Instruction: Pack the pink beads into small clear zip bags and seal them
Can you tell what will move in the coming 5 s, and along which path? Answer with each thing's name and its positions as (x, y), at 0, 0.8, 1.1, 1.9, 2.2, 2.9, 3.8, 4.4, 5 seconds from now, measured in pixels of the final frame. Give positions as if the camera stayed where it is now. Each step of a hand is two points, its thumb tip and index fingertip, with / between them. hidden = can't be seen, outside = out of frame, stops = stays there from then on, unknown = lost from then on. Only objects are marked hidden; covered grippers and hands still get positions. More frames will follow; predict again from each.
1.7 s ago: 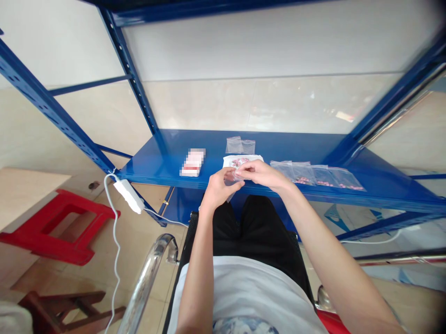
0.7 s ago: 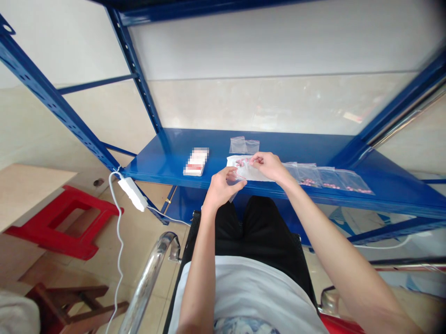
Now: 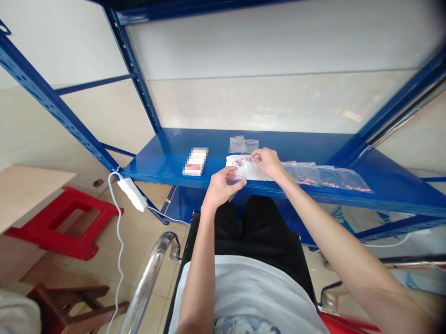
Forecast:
small clear zip bag: (233, 181) (235, 180) (238, 181) (256, 185) (259, 187) (265, 189) (267, 192) (271, 193) (289, 195)
left hand: (246, 182)/(239, 170) (247, 184)/(241, 171) (249, 184)/(242, 169) (248, 173)/(245, 175) (247, 175)/(245, 178) (262, 177)/(255, 179) (259, 177)/(261, 180) (266, 179)/(266, 182) (282, 179)/(283, 178)
right hand: (255, 158)/(250, 158) (240, 169)/(243, 172) (240, 174)/(242, 182) (261, 175)/(265, 173) (262, 176)/(267, 172) (263, 176)/(262, 181) (263, 178)/(262, 182) (271, 179)/(268, 182) (290, 187)/(288, 182)

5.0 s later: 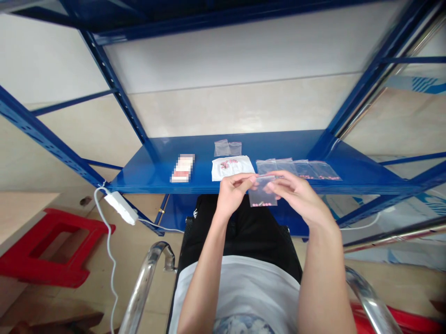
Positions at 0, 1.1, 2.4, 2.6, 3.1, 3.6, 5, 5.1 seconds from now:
small clear zip bag: (263, 191) (307, 165) (305, 169) stops
small clear zip bag: (222, 148) (222, 148) (222, 147) (224, 142) (229, 180) (228, 183) (223, 182) (222, 182)
left hand: (257, 177)/(259, 176) (295, 164)/(299, 157) (217, 152)/(216, 151) (218, 148)/(218, 147) (226, 185)/(223, 180) (226, 188)/(222, 184) (232, 184)/(225, 172) (231, 184)/(224, 174)
right hand: (265, 184)/(265, 179) (311, 165)/(310, 163) (230, 149)/(228, 144) (230, 148)/(231, 138) (233, 172)/(234, 172) (237, 173)/(240, 177) (227, 179)/(228, 189) (227, 179)/(226, 184)

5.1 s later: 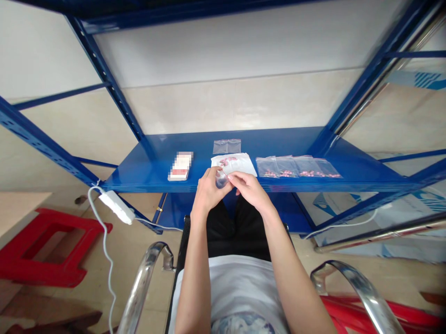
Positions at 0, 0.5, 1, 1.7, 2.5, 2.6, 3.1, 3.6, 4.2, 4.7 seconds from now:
small clear zip bag: (222, 180) (216, 178) (217, 178) (218, 174) (219, 175) (218, 175) (213, 176) (215, 176) (217, 174) (214, 177)
left hand: (231, 182)/(224, 171) (223, 180)/(217, 170) (224, 181)/(217, 170) (233, 173)/(226, 163) (231, 170)/(223, 163) (229, 169)/(222, 162) (225, 166)/(217, 161) (227, 169)/(220, 164) (229, 167)/(222, 161) (226, 166)/(218, 161)
right hand: (228, 177)/(226, 182) (231, 159)/(228, 160) (226, 164)/(223, 164) (224, 162)/(227, 161) (228, 156)/(226, 159) (230, 157)/(227, 159) (230, 164)/(224, 165) (227, 161)/(225, 163) (225, 157)/(223, 158) (229, 162)/(226, 163)

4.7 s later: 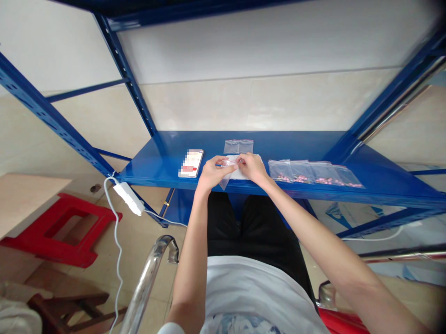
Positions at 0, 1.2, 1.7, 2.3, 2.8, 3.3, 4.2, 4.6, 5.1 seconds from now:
left hand: (238, 166)/(230, 161) (239, 170)/(233, 163) (229, 168)/(222, 163) (232, 170)/(225, 165) (240, 172)/(233, 164) (242, 171)/(233, 165) (232, 168)/(221, 165) (231, 168)/(220, 164) (238, 174)/(229, 166)
right hand: (240, 162)/(236, 163) (234, 157)/(235, 161) (234, 164)/(230, 165) (226, 161)/(229, 164) (228, 163)/(235, 170) (239, 160)/(242, 165) (240, 163)/(233, 163) (236, 163)/(232, 164) (231, 164)/(232, 165)

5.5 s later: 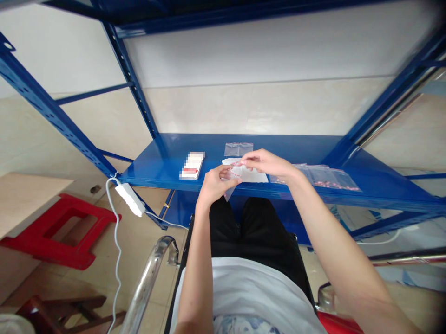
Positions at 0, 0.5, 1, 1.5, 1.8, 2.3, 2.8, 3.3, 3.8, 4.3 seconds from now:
small clear zip bag: (229, 184) (227, 185) (224, 185) (227, 188) (230, 187) (250, 192) (256, 189) (258, 190) stops
left hand: (242, 181)/(234, 169) (235, 178)/(225, 169) (234, 179)/(226, 170) (237, 181)/(230, 171) (241, 184)/(234, 173) (245, 180)/(240, 180) (247, 178)/(241, 180) (251, 180)/(246, 184) (253, 182)/(251, 184) (253, 183)/(252, 187)
right hand: (240, 163)/(242, 169) (249, 162)/(245, 162) (238, 164)/(236, 165) (228, 173)/(231, 176) (233, 179)/(241, 186) (251, 182)/(254, 178) (257, 180)/(259, 182) (259, 180)/(261, 184) (253, 181)/(253, 185) (255, 185)/(255, 189)

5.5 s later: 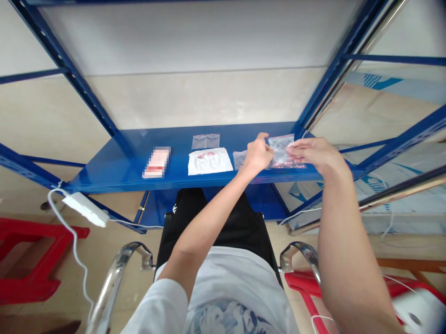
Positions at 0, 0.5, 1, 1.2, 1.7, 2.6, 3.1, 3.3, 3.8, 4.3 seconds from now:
small clear zip bag: (281, 151) (302, 156) (288, 157) stops
small clear zip bag: (213, 141) (213, 141) (213, 141) (214, 141) (215, 141) (221, 146) (210, 167) (205, 169) (204, 174) (198, 171)
left hand: (270, 151)/(271, 135) (290, 154)/(296, 146) (251, 139)/(255, 138) (218, 139)/(220, 138) (211, 143)/(209, 138) (215, 152)/(216, 144) (208, 172)/(201, 163) (199, 173)/(193, 161) (210, 180)/(206, 163) (205, 175)/(200, 164)
right hand: (283, 151)/(286, 149) (304, 156)/(304, 156) (290, 145)/(288, 143) (250, 140)/(247, 137) (219, 145)/(219, 144) (225, 144)/(230, 145) (218, 164)/(223, 173) (214, 167)/(217, 176) (205, 170)/(209, 181) (216, 157)/(211, 153)

